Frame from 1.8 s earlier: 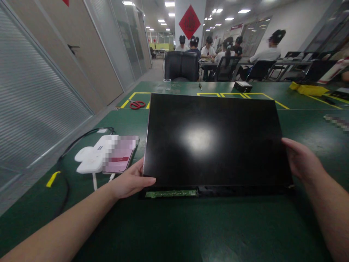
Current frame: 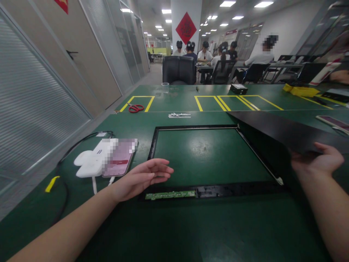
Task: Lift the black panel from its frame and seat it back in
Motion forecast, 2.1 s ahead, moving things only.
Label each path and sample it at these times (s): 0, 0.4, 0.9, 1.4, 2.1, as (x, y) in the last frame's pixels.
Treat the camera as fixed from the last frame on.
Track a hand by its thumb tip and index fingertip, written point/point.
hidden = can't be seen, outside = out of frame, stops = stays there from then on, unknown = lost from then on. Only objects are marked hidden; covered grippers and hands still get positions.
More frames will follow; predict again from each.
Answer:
flat black display panel: (292, 132) (286, 132) (278, 130) (273, 129) (268, 129)
left hand: (154, 176)/(168, 163) (154, 177)/(168, 164) (160, 187)/(171, 173) (163, 203)/(175, 180) (164, 202)/(174, 181)
right hand: (310, 144)/(317, 142) (296, 147)/(302, 144) (280, 145)/(281, 142) (285, 138)/(290, 148) (273, 140)/(271, 150)

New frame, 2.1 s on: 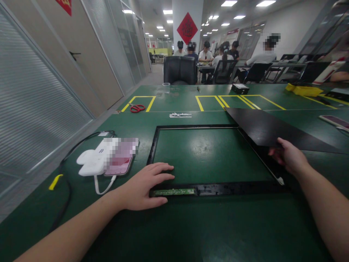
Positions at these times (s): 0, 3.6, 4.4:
flat black display panel: (270, 129) (190, 159) (193, 150)
left hand: (165, 201)/(175, 180) (104, 138)/(119, 134) (139, 154)/(143, 134)
right hand: (275, 140)/(272, 149) (262, 161)/(246, 157) (262, 146)/(259, 139)

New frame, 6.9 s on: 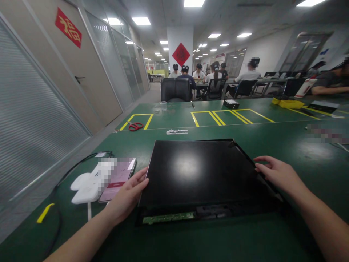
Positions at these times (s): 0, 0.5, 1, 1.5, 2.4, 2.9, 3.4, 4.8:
left hand: (153, 178)/(155, 164) (152, 181)/(155, 168) (152, 182)/(155, 168) (153, 184)/(157, 169) (153, 187)/(157, 174) (152, 188)/(159, 180) (150, 186)/(153, 180) (153, 185)/(153, 172)
right hand: (255, 163)/(253, 162) (254, 164)/(253, 165) (256, 163)/(254, 165) (258, 161)/(255, 164) (258, 161)/(255, 163) (256, 163)/(252, 164) (255, 164)/(251, 167) (258, 169)/(254, 171)

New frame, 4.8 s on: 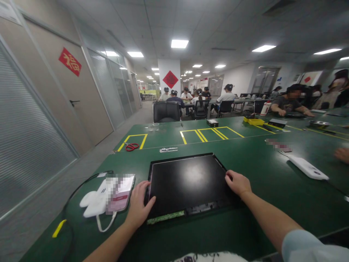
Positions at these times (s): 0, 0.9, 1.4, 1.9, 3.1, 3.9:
left hand: (151, 194)/(151, 184) (179, 176)/(195, 162) (171, 155)/(180, 150) (167, 152)/(176, 147) (148, 192)/(152, 181) (148, 193)/(144, 180)

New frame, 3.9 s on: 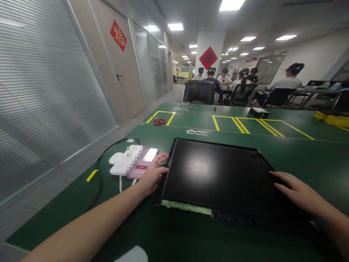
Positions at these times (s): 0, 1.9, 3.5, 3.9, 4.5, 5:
flat black display panel: (217, 173) (226, 164) (334, 168) (335, 168) (331, 167) (331, 165)
black bezel frame with green circuit board: (218, 177) (218, 177) (221, 176) (219, 171) (218, 167) (220, 167)
left hand: (169, 171)/(167, 156) (176, 174)/(175, 151) (178, 215)/(194, 202) (177, 204)/(190, 194) (178, 196)/(191, 188) (178, 198)/(190, 190)
right hand: (272, 181)/(268, 174) (286, 171)/(283, 166) outside outside (346, 188)/outside outside

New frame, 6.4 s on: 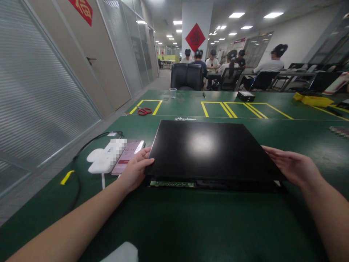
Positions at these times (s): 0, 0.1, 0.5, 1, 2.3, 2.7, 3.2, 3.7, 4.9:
left hand: (158, 160)/(158, 150) (157, 159)/(156, 149) (154, 157)/(153, 148) (157, 158)/(157, 148) (165, 159)/(164, 150) (167, 161)/(165, 150) (166, 159)/(166, 149) (163, 160)/(162, 150) (161, 164)/(162, 156)
right hand: (274, 154)/(262, 146) (276, 153)/(264, 144) (267, 152)/(264, 145) (265, 149)/(263, 147) (263, 152)/(262, 154) (258, 155)/(258, 156) (258, 155)/(257, 158) stops

